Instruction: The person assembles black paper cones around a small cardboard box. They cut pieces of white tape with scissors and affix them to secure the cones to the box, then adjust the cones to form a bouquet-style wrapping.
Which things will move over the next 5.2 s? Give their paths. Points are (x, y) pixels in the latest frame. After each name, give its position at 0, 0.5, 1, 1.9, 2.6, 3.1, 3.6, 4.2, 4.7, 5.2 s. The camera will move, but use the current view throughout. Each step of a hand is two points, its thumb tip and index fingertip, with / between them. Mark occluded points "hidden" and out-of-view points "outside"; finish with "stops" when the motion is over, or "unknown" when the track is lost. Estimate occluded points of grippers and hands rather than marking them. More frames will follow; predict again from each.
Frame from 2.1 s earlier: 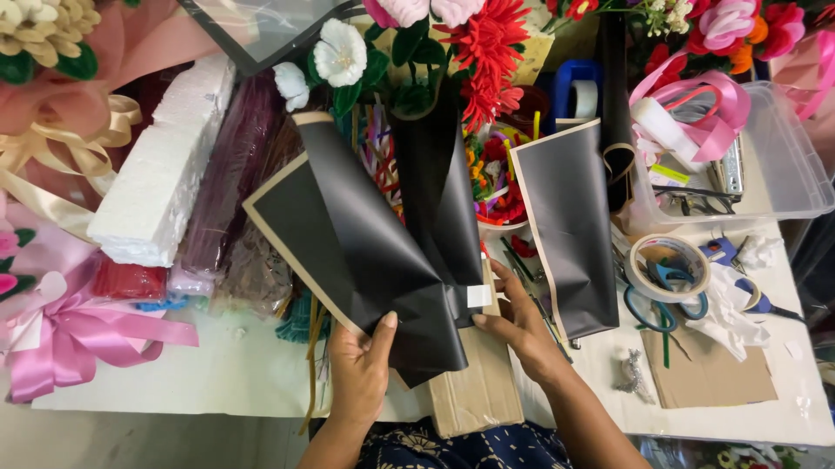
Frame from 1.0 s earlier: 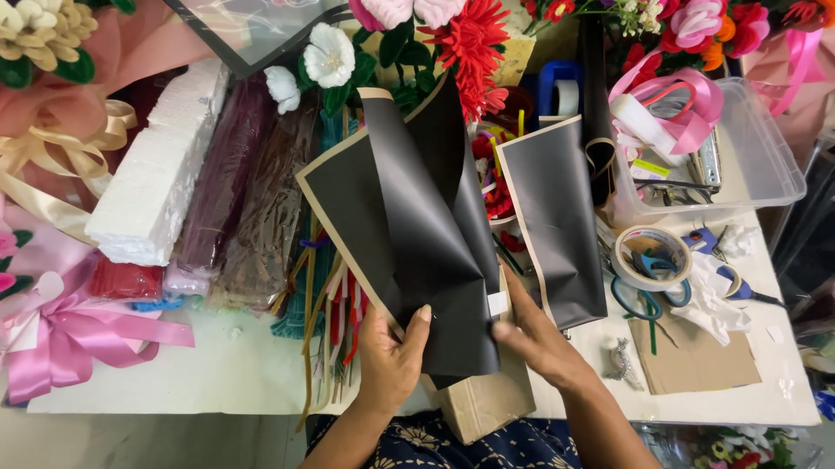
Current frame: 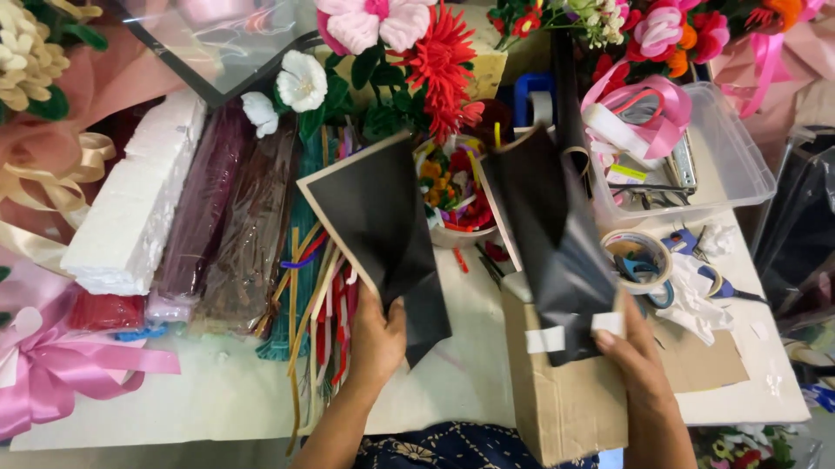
cardboard box with foam insert and attached black paper cone: (569, 384) (536, 339) (518, 345) (504, 349) (503, 343) (503, 341) (512, 346) stops
black paper cone with gold trim: (385, 234) (368, 215) stops
small white tape piece: (545, 340) (510, 284) (485, 291) (468, 296) (461, 290) (461, 289) (479, 293) stops
left hand: (398, 300)/(374, 263) (420, 303)/(409, 272) (498, 290)/(466, 240) (475, 291)/(452, 245) (472, 283)/(460, 239) (469, 284)/(464, 237) (491, 289)/(469, 233) (499, 291)/(469, 232) (492, 292)/(474, 238) (491, 292)/(477, 234)
right hand: (602, 335)/(600, 275) (568, 291)/(581, 233) (540, 298)/(564, 242) (518, 301)/(548, 244) (513, 300)/(547, 241) (513, 298)/(546, 241) (518, 296)/(564, 251) (523, 294)/(572, 248) (518, 293)/(569, 256) (520, 291)/(566, 253)

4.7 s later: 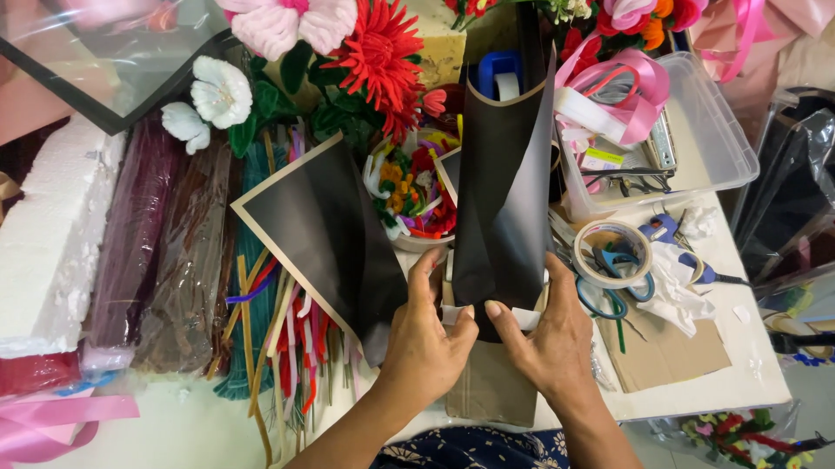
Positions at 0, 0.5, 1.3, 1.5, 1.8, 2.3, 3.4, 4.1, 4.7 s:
cardboard box with foam insert and attached black paper cone: (492, 367) (492, 364) (495, 362) (497, 362) (499, 362) (513, 359) (544, 359) (617, 358) (503, 378)
small white tape piece: (455, 314) (456, 313) (471, 316) (472, 317) (475, 316) (493, 309) (498, 328) hidden hidden
left hand: (465, 312)/(444, 251) (463, 313)/(446, 248) (472, 303)/(467, 305) (472, 297)/(463, 306) (462, 290)/(466, 311) (483, 302)/(481, 312) (490, 335)/(475, 331) (616, 285)/(640, 257) (456, 381)/(466, 271)
right hand: (495, 305)/(547, 259) (497, 303)/(545, 257) (499, 298)/(542, 253) (498, 299)/(543, 253) (501, 299)/(545, 254) (522, 291)/(559, 248) (577, 292)/(607, 245) (715, 324)/(745, 259) (553, 301)/(555, 268)

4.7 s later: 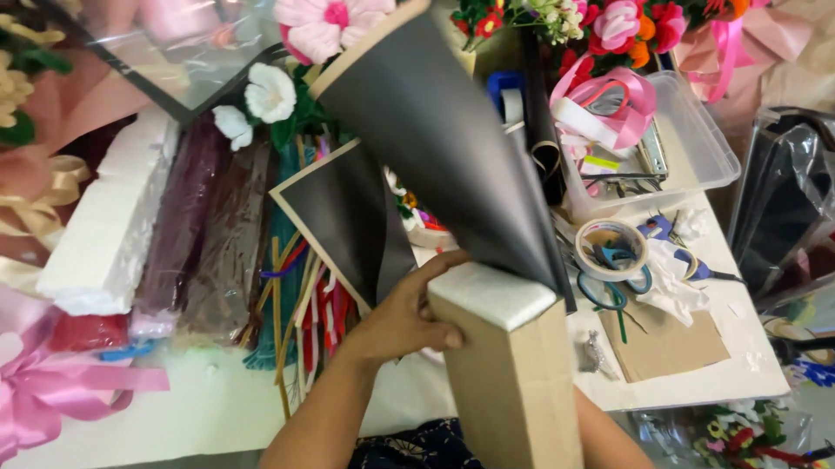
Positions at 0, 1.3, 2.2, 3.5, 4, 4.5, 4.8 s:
cardboard box with foam insert and attached black paper cone: (509, 365) (389, 374) (313, 396) (516, 333) (554, 327) (555, 326) (577, 330)
black paper cone with gold trim: (350, 221) (350, 221) (350, 221) (350, 221) (350, 232) (355, 236) (323, 199)
left hand: (465, 352)/(474, 260) (384, 383)/(334, 287) (281, 430)/(249, 329) (392, 304)/(416, 251) (439, 282)/(408, 275) (397, 313)/(408, 291) (382, 293)/(393, 292)
right hand: (556, 298)/(557, 269) (404, 253)/(387, 234) (431, 259)/(421, 245) (535, 360)/(545, 293) (568, 361)/(616, 280) (565, 358)/(611, 279) (590, 365)/(614, 300)

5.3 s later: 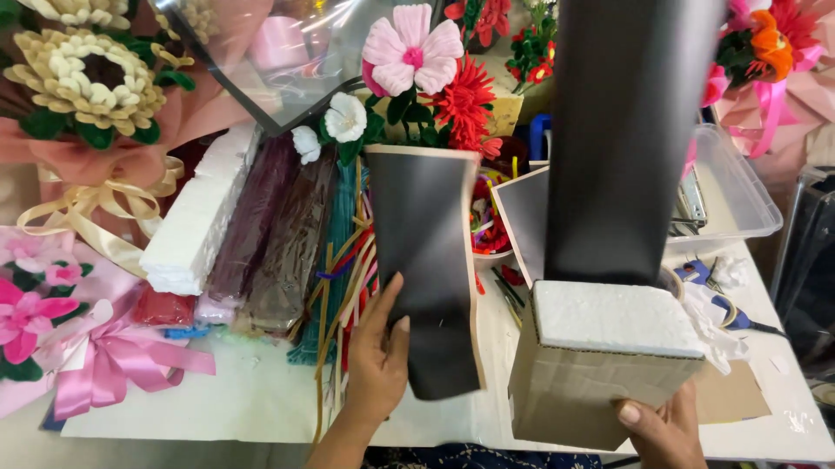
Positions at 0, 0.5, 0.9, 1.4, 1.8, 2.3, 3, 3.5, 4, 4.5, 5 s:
cardboard box with foam insert and attached black paper cone: (603, 365) (555, 367) (556, 367) (508, 346) (462, 345) (422, 369) (428, 362) (433, 387) (439, 397) (450, 390) (448, 387)
black paper cone with gold trim: (428, 267) (412, 261) (384, 248) (367, 238) (398, 245) stops
black paper cone with gold trim: (524, 219) (524, 219) (524, 219) (524, 219) (524, 219) (524, 219) (569, 221) (596, 233) (570, 250) (586, 244) (593, 245)
left hand: (405, 320)/(399, 278) (411, 320)/(373, 273) (399, 312)/(386, 270) (386, 301)/(369, 265) (406, 381)/(348, 289) (408, 386)/(395, 327) (415, 382)/(402, 317) (420, 403)/(411, 333) (420, 421)/(427, 364) (441, 417)/(439, 326) (438, 415)/(436, 323)
right hand: (624, 405)/(644, 335) (579, 399)/(573, 352) (607, 384)/(570, 343) (527, 382)/(559, 295) (479, 393)/(517, 305) (538, 330)/(534, 277) (604, 256)/(611, 260) (571, 292)/(571, 281) (548, 321)/(533, 302) (545, 310)/(528, 298) (551, 309)/(534, 300)

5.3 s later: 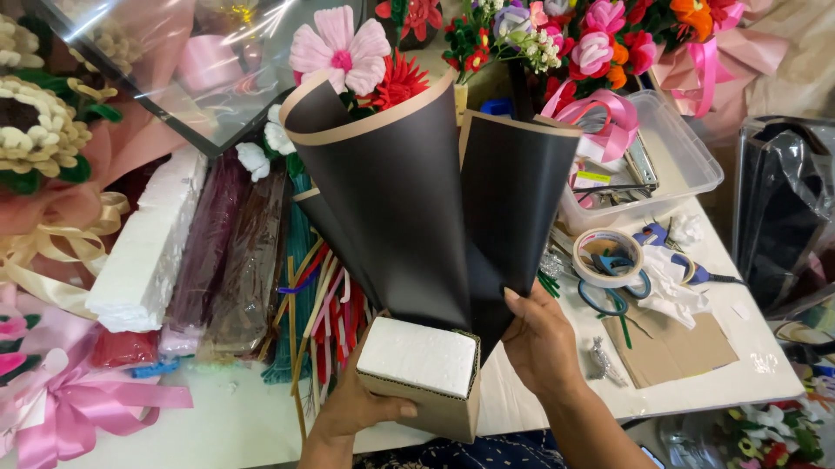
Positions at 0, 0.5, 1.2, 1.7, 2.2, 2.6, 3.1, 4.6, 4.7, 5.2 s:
right hand: (507, 296)/(494, 269) (506, 295)/(493, 277) (508, 301)/(487, 280) (509, 297)/(491, 279) (503, 300)/(485, 293) (506, 302)/(484, 289) (505, 303)/(484, 291) (502, 305)/(481, 286) (502, 306)/(481, 281) (499, 309)/(480, 290)

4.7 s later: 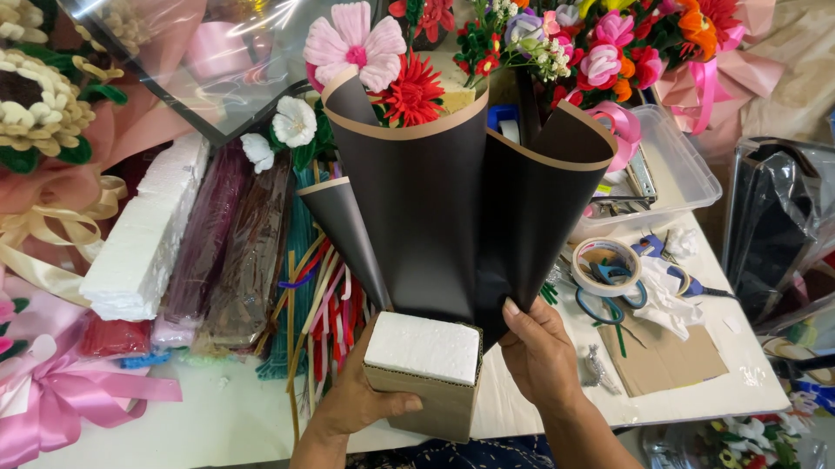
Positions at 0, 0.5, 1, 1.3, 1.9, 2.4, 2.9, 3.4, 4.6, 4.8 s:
cardboard box with foam insert and attached black paper cone: (423, 374) (428, 371) (441, 368) (438, 361) (456, 363) (455, 350) (480, 353) (549, 376) (426, 392) (425, 387)
black paper cone with gold trim: (532, 224) (537, 226) (547, 225) (520, 214) (470, 197) (476, 196) (492, 203) (440, 213) (224, 385) (231, 380)
left hand: (418, 400)/(409, 320) (423, 392)/(408, 316) (442, 384)/(421, 314) (441, 369)/(416, 303) (423, 368)/(423, 286) (440, 338)/(419, 281) (463, 331)/(445, 299) (442, 305)/(446, 254) (340, 412)/(295, 374) (340, 405)/(302, 371)
right hand: (508, 307)/(488, 282) (504, 310)/(486, 290) (512, 311)/(494, 297) (483, 348)/(474, 281) (478, 324)/(465, 250) (482, 322)/(466, 260) (505, 317)/(484, 287) (522, 314)/(493, 306) (373, 321)/(394, 255) (406, 290)/(401, 248)

